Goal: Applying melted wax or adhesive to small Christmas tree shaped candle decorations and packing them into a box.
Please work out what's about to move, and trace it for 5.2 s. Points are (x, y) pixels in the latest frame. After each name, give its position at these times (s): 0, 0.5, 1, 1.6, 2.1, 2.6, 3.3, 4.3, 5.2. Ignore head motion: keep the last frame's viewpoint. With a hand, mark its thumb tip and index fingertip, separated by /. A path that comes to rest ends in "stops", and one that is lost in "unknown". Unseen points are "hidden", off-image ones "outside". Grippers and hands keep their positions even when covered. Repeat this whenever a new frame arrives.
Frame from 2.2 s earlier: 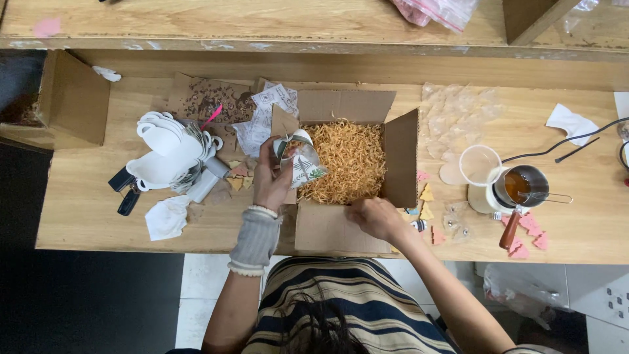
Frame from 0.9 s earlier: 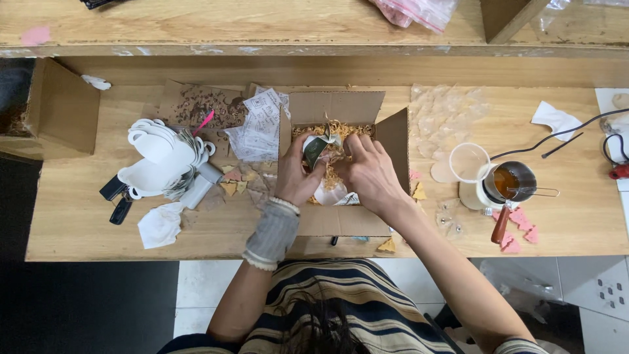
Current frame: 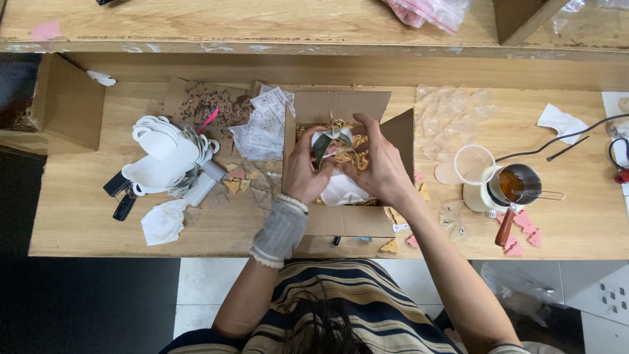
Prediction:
green and white leaf-print gift box: (336, 163) (344, 163) (341, 162) (336, 163) (354, 176) (356, 177) (357, 174) (359, 156) (325, 180)
left hand: (334, 159)/(320, 128) (341, 164)/(327, 123) (340, 155)/(332, 137) (341, 167)/(310, 136) (343, 165)/(348, 151) (339, 162)/(344, 151) (363, 184)/(357, 149) (348, 149)/(353, 130) (341, 207)/(315, 162)
right hand: (343, 166)/(358, 114) (352, 160)/(356, 118) (350, 176)/(349, 125) (357, 190)/(355, 142) (385, 185)/(381, 177) (393, 176)/(396, 186) (385, 175)/(382, 176) (386, 174)/(379, 163) (328, 187)/(324, 160)

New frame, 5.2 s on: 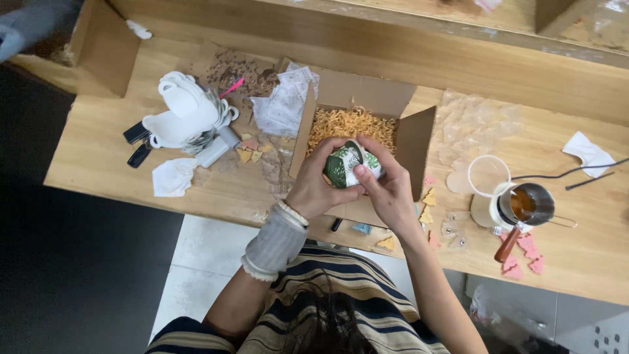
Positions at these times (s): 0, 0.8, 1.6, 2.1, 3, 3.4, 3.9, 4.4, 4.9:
green and white leaf-print gift box: (351, 165) (233, 185) (235, 191) stops
cardboard box of shredded paper: (353, 148) (353, 148) (369, 146) (368, 131) (382, 132) stops
small metal ladle with wire handle: (546, 217) (546, 217) (546, 217) (546, 217) (546, 217) (546, 217) (557, 223) (573, 219) (590, 221)
clear tree-shaped candle mold: (449, 229) (449, 229) (449, 229) (449, 229) (449, 229) (449, 229) (460, 231) (516, 208) (528, 198)
left hand: (364, 189)/(349, 140) (244, 196)/(208, 172) (304, 154)/(308, 161) (308, 138)/(289, 124) (480, 251)/(479, 224) (466, 246)/(469, 226) (489, 245)/(481, 224) (550, 225)/(550, 203) (542, 203)/(557, 182)
right hand: (356, 167)/(358, 141) (407, 175)/(393, 177) (402, 204)/(402, 202) (412, 194)/(405, 196) (584, 288)/(576, 287) (606, 247)/(600, 251) (605, 225)/(596, 232) (628, 227)/(619, 226) outside

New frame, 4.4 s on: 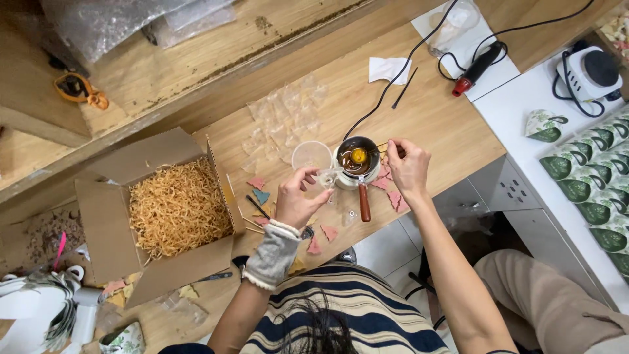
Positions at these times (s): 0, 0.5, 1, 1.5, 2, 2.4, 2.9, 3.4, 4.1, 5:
small metal ladle with wire handle: (374, 150) (377, 148) (381, 136) (379, 136) (368, 153) (366, 156) (373, 140) (374, 136) (379, 141) (377, 140)
clear tree-shaped candle mold: (327, 178) (339, 155) (353, 152) (356, 151) (341, 154) (340, 156) (346, 157) (352, 152) (340, 153) (343, 156)
left hand: (331, 192)/(319, 173) (331, 166)/(326, 143) (353, 164)/(345, 143) (353, 161)/(345, 141) (338, 166)/(331, 146) (336, 168)/(328, 146) (343, 168)/(336, 147) (349, 163)/(342, 143) (338, 165)/(330, 145) (339, 166)/(332, 146)
right hand: (390, 142)/(388, 143) (404, 134)/(400, 139) (404, 134)/(403, 134) (398, 144)/(400, 139) (378, 148)/(380, 148) (383, 149)/(381, 152) (402, 129)/(398, 136) (389, 144)/(391, 139) (394, 142)/(396, 141) (404, 136)/(401, 139)

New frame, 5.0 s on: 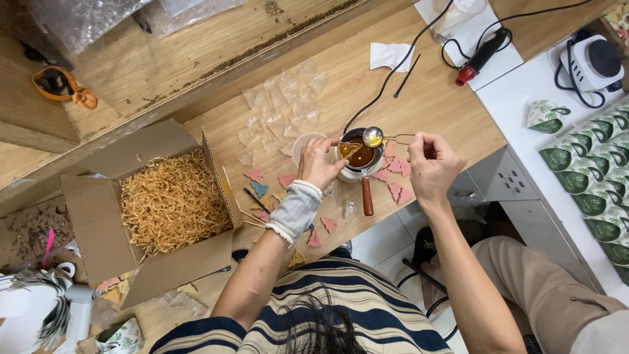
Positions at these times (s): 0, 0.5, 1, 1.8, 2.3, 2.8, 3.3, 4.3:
small metal ladle with wire handle: (388, 138) (391, 135) (377, 149) (383, 138) stops
clear tree-shaped candle mold: (348, 149) (360, 143) (353, 151) (378, 156) (418, 144) (425, 140) (416, 144) hidden
left hand: (345, 163)/(339, 141) (361, 156)/(354, 134) (349, 165)/(343, 143) (371, 169)/(370, 146) (379, 169)/(373, 138) (368, 177)/(361, 155) (363, 181)/(357, 160) (337, 195)/(322, 183)
right hand: (418, 135)/(414, 138) (416, 146)/(416, 142) (398, 143)/(396, 144) (378, 170)/(378, 147) (414, 157)/(419, 137) (418, 148)/(426, 135) (414, 152)/(423, 134) (386, 137)/(398, 128)

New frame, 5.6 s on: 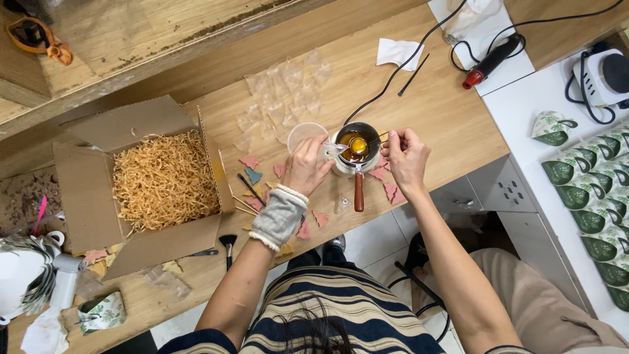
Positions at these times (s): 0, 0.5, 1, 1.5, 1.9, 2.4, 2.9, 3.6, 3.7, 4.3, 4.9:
small metal ladle with wire handle: (374, 141) (380, 130) (379, 130) (387, 126) (364, 144) (371, 141) (377, 131) (370, 131) (375, 127) (368, 139) (383, 136)
clear tree-shaped candle mold: (333, 149) (344, 144) (355, 141) (340, 140) (331, 143) (335, 145) (346, 144) (351, 141) (350, 141) (342, 149) (378, 157)
left hand: (331, 162)/(324, 136) (342, 156)/(338, 126) (357, 155)/(350, 124) (340, 153)/(331, 122) (332, 154)/(321, 126) (334, 156)/(325, 127) (345, 155)/(336, 127) (353, 152)/(344, 123) (353, 152)/(343, 123) (341, 160)/(332, 130) (375, 171)/(374, 134)
right hand: (390, 130)/(389, 139) (411, 116)/(407, 128) (393, 132)/(395, 136) (418, 124)/(412, 132) (373, 138)/(376, 143) (396, 134)/(392, 143) (411, 121)/(405, 131) (382, 143)/(387, 147) (395, 138)/(397, 143) (390, 137)/(387, 141) (378, 173)/(378, 148)

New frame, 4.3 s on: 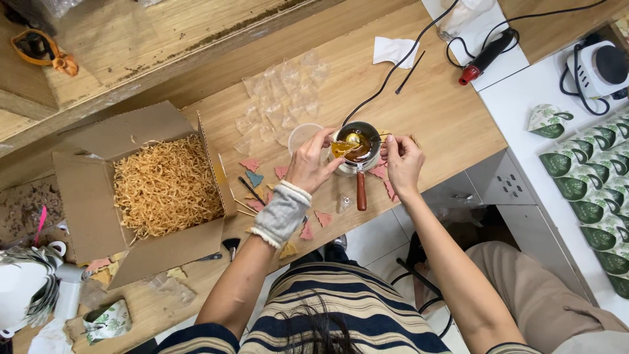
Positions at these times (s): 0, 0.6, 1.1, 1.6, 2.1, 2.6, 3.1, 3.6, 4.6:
small metal ladle with wire handle: (369, 139) (384, 135) (384, 135) (384, 135) (384, 135) (384, 135) (371, 142) (376, 150) (391, 142)
clear tree-shaped candle mold: (343, 148) (379, 157) (408, 161) (433, 149) (423, 140) (422, 135) (422, 135) (422, 135) hidden
clear tree-shaped candle mold: (343, 204) (343, 204) (343, 204) (343, 204) (343, 204) (343, 204) (343, 204) (338, 203) (328, 182)
left hand: (342, 159)/(332, 130) (377, 170)/(375, 133) (401, 176)/(404, 139) (383, 161)/(376, 135) (356, 172)/(351, 150) (344, 175)/(338, 155) (329, 215)/(322, 194) (342, 214)/(333, 193) (335, 189)/(321, 169)
right hand: (390, 136)/(387, 140) (379, 172)/(379, 147) (405, 175)/(408, 154) (427, 160)/(434, 146) (416, 147)/(425, 136) (420, 139)/(424, 128) (379, 138)/(383, 138) (384, 134)/(381, 141) (410, 121)/(401, 131)

